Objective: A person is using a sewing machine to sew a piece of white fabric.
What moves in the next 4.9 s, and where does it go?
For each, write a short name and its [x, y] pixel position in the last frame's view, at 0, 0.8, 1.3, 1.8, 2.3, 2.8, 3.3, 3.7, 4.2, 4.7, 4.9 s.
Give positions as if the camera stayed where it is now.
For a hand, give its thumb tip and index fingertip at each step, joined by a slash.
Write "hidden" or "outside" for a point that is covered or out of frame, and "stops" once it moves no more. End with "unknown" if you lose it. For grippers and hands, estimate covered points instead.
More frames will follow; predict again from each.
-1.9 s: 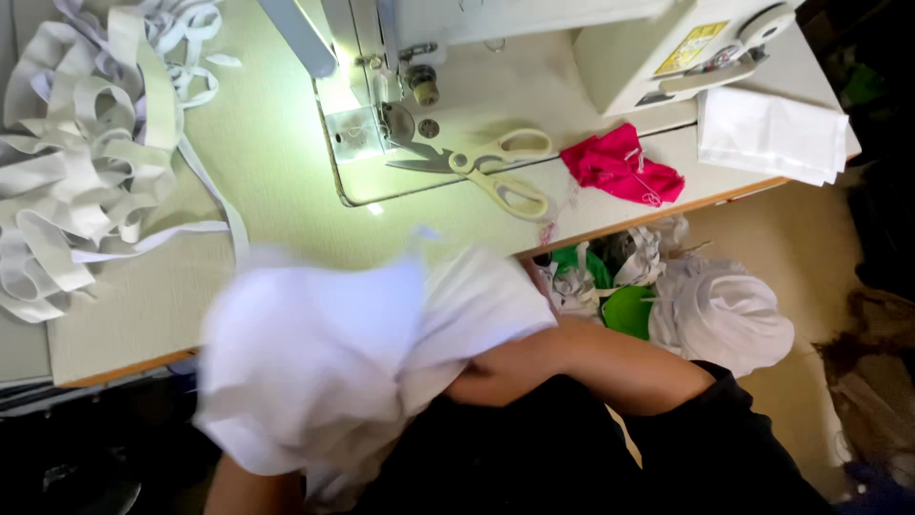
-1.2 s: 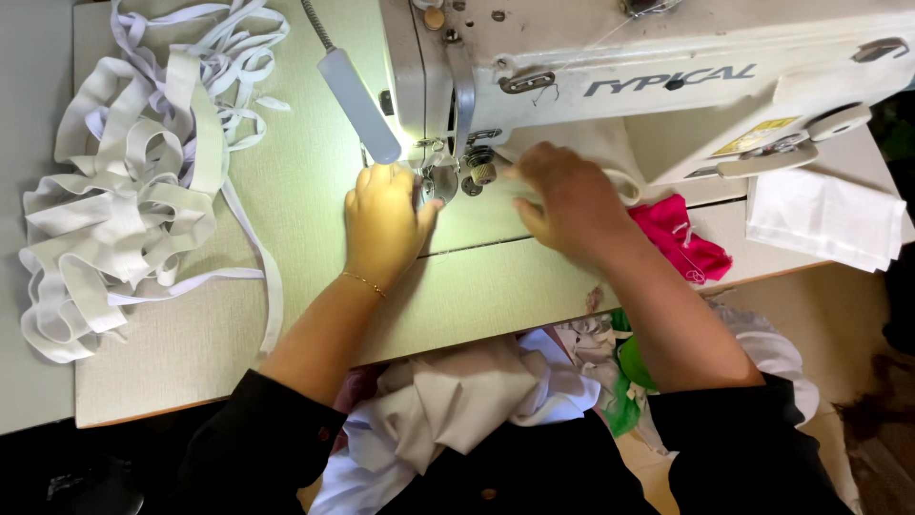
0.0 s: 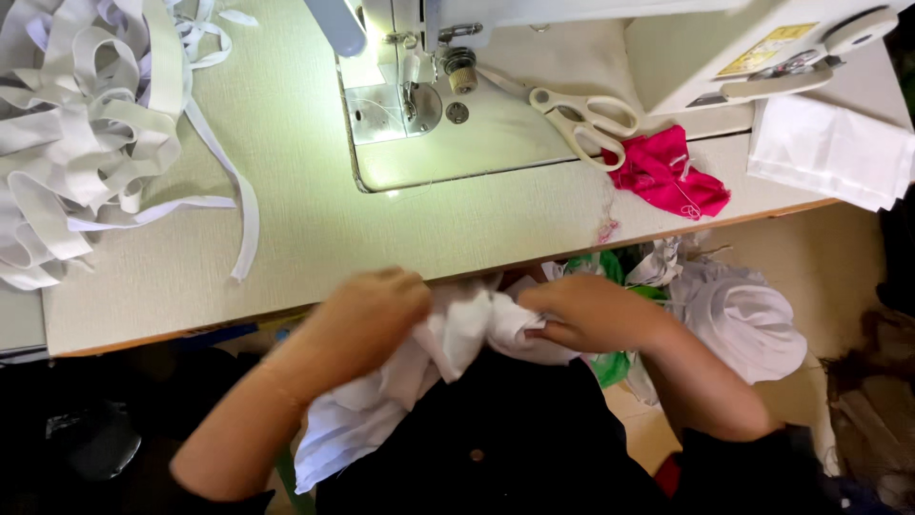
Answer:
white fabric garment: [407, 365] [350, 288] [348, 256] [355, 248] [358, 265] [355, 279] [367, 263] [367, 238] [373, 273] [369, 261] [363, 261]
left hand: [415, 313]/[418, 314] [361, 183]/[359, 187] [357, 196]/[298, 173] [248, 146]/[243, 152] [283, 261]/[257, 226] [281, 222]/[295, 195] [367, 157]/[367, 146] [288, 117]/[283, 109] [383, 141]/[393, 115] [341, 148]/[339, 124] [329, 109]/[336, 125]
right hand: [532, 330]/[523, 316] [463, 230]/[455, 215] [438, 212]/[436, 208] [545, 114]/[543, 82] [422, 185]/[445, 170] [431, 214]/[421, 164] [500, 187]/[474, 170] [502, 208]/[495, 194] [422, 176]/[419, 140] [455, 192]/[465, 186] [480, 254]/[492, 227]

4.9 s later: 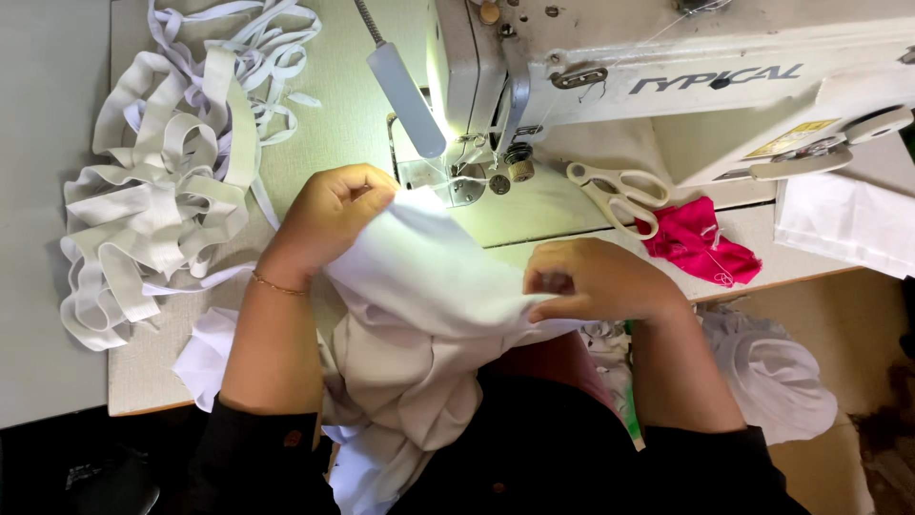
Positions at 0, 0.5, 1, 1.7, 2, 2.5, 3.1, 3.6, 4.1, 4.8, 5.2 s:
white fabric garment: [415, 329] [416, 347] [422, 342] [420, 340] [423, 316] [395, 321] [410, 323] [406, 321] [365, 342] [423, 323] [419, 322]
left hand: [389, 188]/[394, 201] [425, 228]/[452, 204] [445, 236]/[439, 227] [426, 232]/[414, 225] [365, 178]/[364, 184] [189, 243]/[162, 233] [335, 150]/[351, 142] [328, 196]/[335, 182] [234, 221]/[226, 208] [411, 203]/[420, 184] [392, 193]/[389, 199]
right hand: [527, 325]/[537, 297] [450, 227]/[450, 228] [473, 234]/[478, 238] [467, 245]/[466, 242] [551, 195]/[545, 194] [529, 299]/[545, 296] [550, 297]/[550, 285] [527, 257]/[522, 239] [478, 371]/[488, 371] [514, 252]/[520, 251] [510, 263]/[509, 258]

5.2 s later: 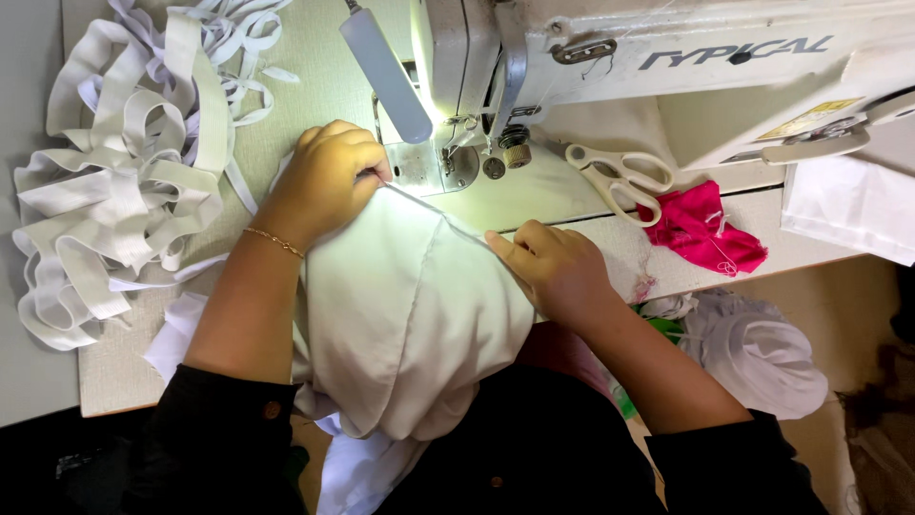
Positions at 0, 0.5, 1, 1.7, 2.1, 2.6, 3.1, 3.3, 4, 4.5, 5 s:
left hand: [377, 177]/[374, 185] [372, 190]/[374, 198] [392, 197]/[374, 198] [413, 198]/[405, 196] [406, 195]/[401, 199] [394, 183]/[390, 195] [388, 180]/[383, 198] [389, 179]/[381, 195] [401, 170]/[395, 178] [404, 163]/[399, 169] [446, 217]/[408, 160]
right hand: [503, 253]/[501, 247] [503, 258]/[477, 247] [483, 276]/[473, 262] [484, 233]/[497, 228] [486, 232]/[480, 225] [505, 241]/[476, 219] [512, 240]/[478, 225] [515, 238]/[482, 223] [516, 233]/[492, 223] [518, 243]/[490, 221] [507, 252]/[489, 236]

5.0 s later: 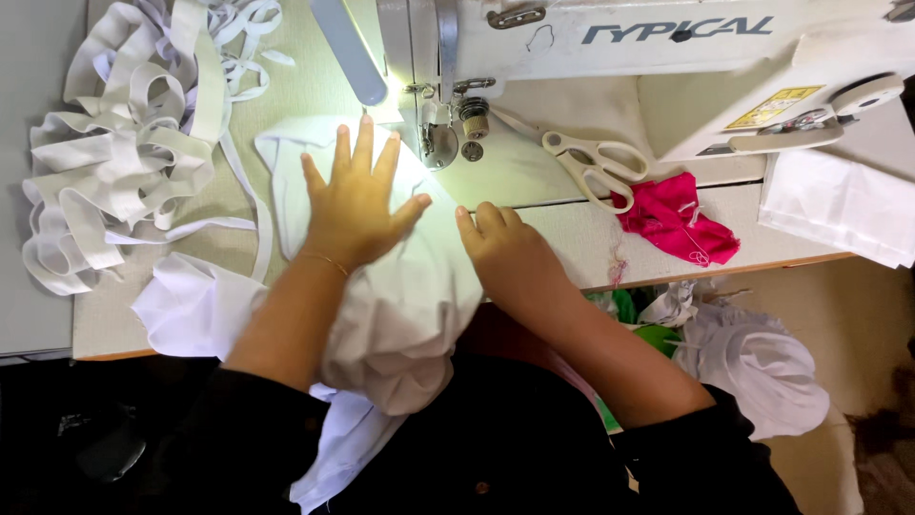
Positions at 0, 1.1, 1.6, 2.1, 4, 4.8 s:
white fabric garment: [372, 286] [362, 240] [362, 250] [362, 243] [272, 229] [193, 222]
left hand: [424, 195]/[392, 140] [411, 163]/[400, 123] [446, 174]/[411, 70] [440, 170]/[409, 62] [342, 245]/[327, 170] [330, 269]/[365, 246]
right hand: [482, 233]/[465, 217] [450, 211]/[446, 206] [455, 214]/[448, 192] [452, 203]/[446, 189] [471, 484]/[430, 440] [348, 394]/[336, 373]

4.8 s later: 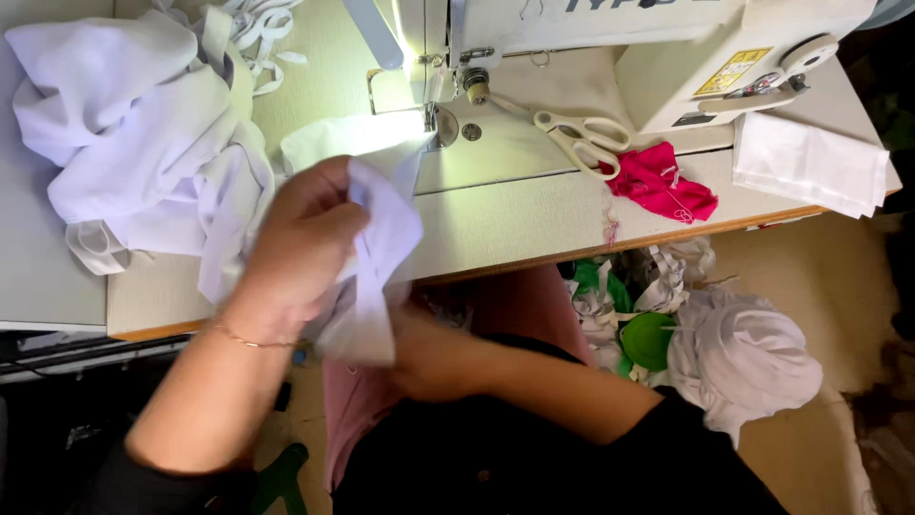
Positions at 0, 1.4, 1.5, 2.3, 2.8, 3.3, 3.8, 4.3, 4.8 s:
white fabric garment: [236, 193] [286, 208] [281, 211] [288, 225] [287, 221] [294, 228] [295, 228] [286, 226] [290, 221]
left hand: [357, 230]/[387, 209] [434, 218]/[419, 178] [392, 215]/[378, 173] [478, 319]/[438, 324] [490, 349]/[472, 330] [507, 405]/[492, 410] [497, 294]/[470, 291] [440, 235]/[434, 199] [446, 242]/[451, 219]
right hand: [373, 356]/[360, 340] [516, 281]/[521, 285] [522, 265]/[519, 273] [431, 407]/[430, 392] [456, 408]/[434, 415] [493, 357]/[513, 352] [509, 347]/[519, 346] [500, 356]/[501, 333] [511, 358]/[509, 318]

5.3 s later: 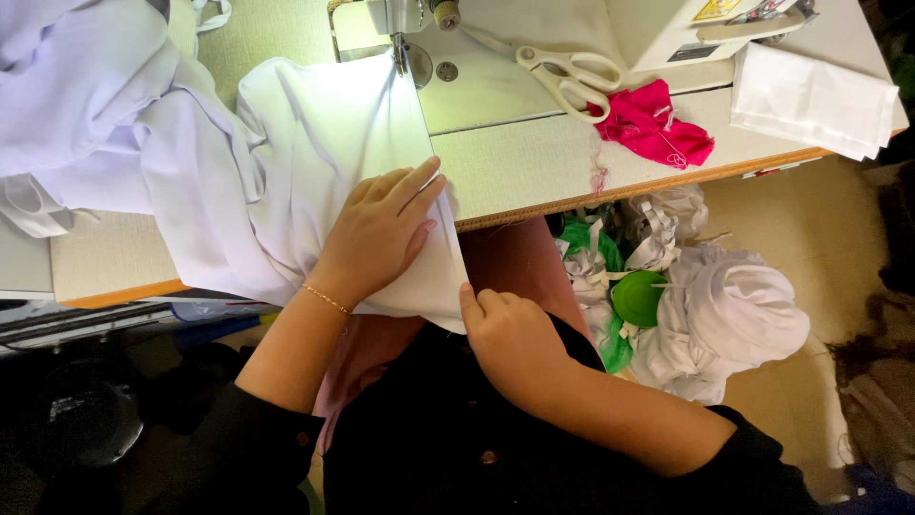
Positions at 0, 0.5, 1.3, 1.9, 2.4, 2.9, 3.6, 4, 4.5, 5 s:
white fabric garment: [243, 172] [245, 168] [222, 133] [224, 133] [222, 140] [212, 135] [219, 136] [226, 127] [238, 123] [256, 153]
left hand: [431, 223]/[440, 188] [464, 327]/[466, 282] [448, 256]/[442, 193] [434, 211]/[432, 159] [422, 153]/[419, 108] [407, 149]/[398, 99] [334, 262]/[325, 228] [233, 115]/[260, 121] [137, 10]/[140, 9] [214, 88]/[222, 71]
right hand: [483, 315]/[467, 291] [476, 314]/[473, 315] [451, 264]/[432, 249] [440, 226]/[426, 211] [433, 180]/[422, 171] [438, 155]/[430, 139] [454, 137]/[459, 145] [432, 161]/[432, 145] [470, 174]/[431, 163] [403, 259]/[384, 245]

